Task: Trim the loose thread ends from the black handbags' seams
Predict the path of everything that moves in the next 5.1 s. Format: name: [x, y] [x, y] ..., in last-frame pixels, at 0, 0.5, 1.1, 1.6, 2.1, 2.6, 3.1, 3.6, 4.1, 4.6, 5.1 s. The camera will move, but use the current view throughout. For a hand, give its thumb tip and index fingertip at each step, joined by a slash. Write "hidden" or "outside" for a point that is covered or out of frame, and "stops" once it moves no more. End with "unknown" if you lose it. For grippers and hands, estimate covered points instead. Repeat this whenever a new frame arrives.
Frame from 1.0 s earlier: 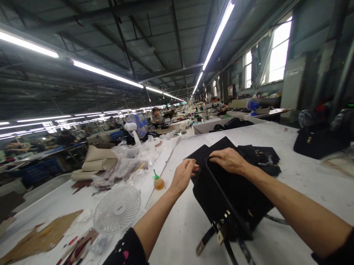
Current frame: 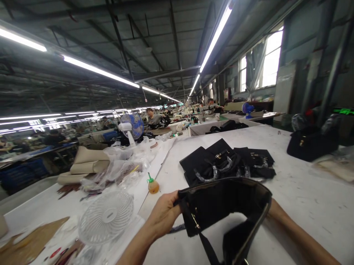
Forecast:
black handbag with gold clasp: [224, 213] [218, 218] [220, 220] [220, 221] [219, 222] [220, 221] stops
left hand: [189, 204]/[194, 199] [184, 204]/[186, 188] [189, 200]/[188, 190] [191, 201]/[190, 193] [191, 199]/[190, 194] [191, 197]/[191, 193] [194, 198]/[193, 194] [192, 195]/[192, 201] [198, 191]/[199, 190] [210, 185]/[208, 186] [219, 182]/[221, 181]

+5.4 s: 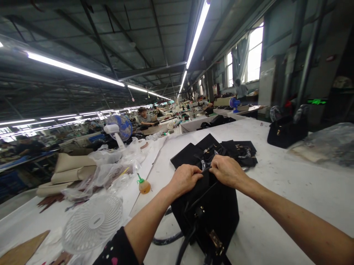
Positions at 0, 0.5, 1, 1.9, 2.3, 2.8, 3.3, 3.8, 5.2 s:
black handbag with gold clasp: [206, 212] [202, 213] [198, 216] [198, 213] [193, 188] [182, 213] [195, 194] stops
left hand: [202, 176]/[205, 177] [202, 173]/[202, 178] [192, 180]/[199, 173] [198, 174]/[198, 175] [184, 167]/[181, 175] [170, 177]/[168, 168] [170, 178]/[179, 167] [188, 169]/[183, 164] [185, 162]/[183, 165]
right hand: [211, 169]/[215, 171] [211, 174]/[213, 172] [213, 172]/[205, 170] [206, 167]/[208, 171] [208, 171]/[208, 166] [204, 203]/[204, 184] [215, 178]/[212, 168] [217, 174]/[213, 167] [208, 169]/[207, 168]

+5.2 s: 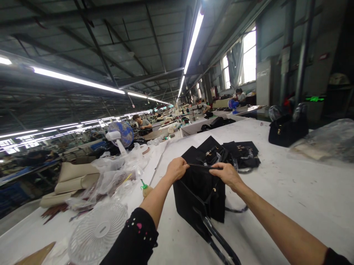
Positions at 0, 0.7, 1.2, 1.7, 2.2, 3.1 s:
black handbag with gold clasp: [200, 196] [198, 198] [198, 198] [208, 195] stops
left hand: [188, 166]/[186, 169] [185, 167]/[183, 170] [185, 168]/[182, 171] [181, 173]/[182, 167] [185, 169]/[186, 167] [183, 173]/[185, 171]
right hand: [211, 171]/[211, 171] [197, 168]/[201, 170] [189, 167]/[193, 169] [201, 168]/[205, 171] [199, 167]/[202, 169] [191, 170]/[190, 170]

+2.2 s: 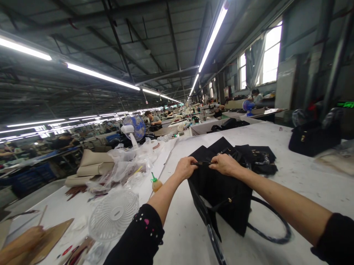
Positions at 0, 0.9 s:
right hand: [211, 166]/[215, 168] [203, 168]/[202, 168]

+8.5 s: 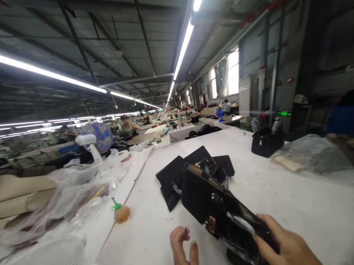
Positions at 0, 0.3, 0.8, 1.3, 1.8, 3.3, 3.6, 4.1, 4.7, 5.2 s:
black handbag with gold clasp: [224, 215] [212, 230] [218, 233] [208, 226] [196, 221] [192, 247] stops
left hand: [196, 241]/[188, 232] [196, 221]/[186, 215] [191, 235]/[189, 228] [194, 243]/[179, 226] [178, 249]/[176, 232] [160, 225]/[163, 219] [160, 227]/[163, 218] [163, 223]/[165, 220] [164, 227]/[166, 222] [164, 223]/[165, 220]
right hand: [257, 231]/[254, 219] [235, 244]/[229, 220] [249, 227]/[244, 212] [244, 231]/[245, 212] [204, 242]/[197, 215] outside/[217, 232] [194, 194]/[195, 195] [185, 195]/[184, 191] [188, 189]/[190, 189] [193, 185]/[194, 189]

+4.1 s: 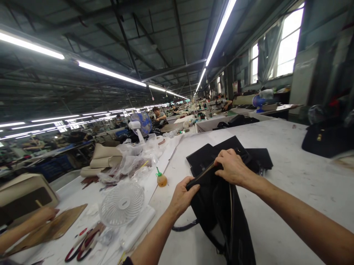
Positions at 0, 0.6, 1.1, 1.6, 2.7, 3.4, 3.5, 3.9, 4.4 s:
black handbag with gold clasp: [221, 210] [222, 210] [222, 208] [221, 209] [220, 209] [220, 208] [220, 207] [221, 205] [220, 202]
left hand: [199, 186]/[199, 185] [200, 188]/[201, 186] [200, 186]/[199, 185] [201, 184]/[200, 186] [196, 183]/[197, 187] [200, 178]/[199, 182] [205, 176]/[203, 178] [215, 169]/[212, 171] [217, 166]/[218, 166]
right hand: [217, 171]/[216, 168] [219, 167]/[221, 167] [225, 164]/[226, 168] [222, 163]/[222, 165] [222, 164]/[219, 164] [224, 163]/[220, 164] stops

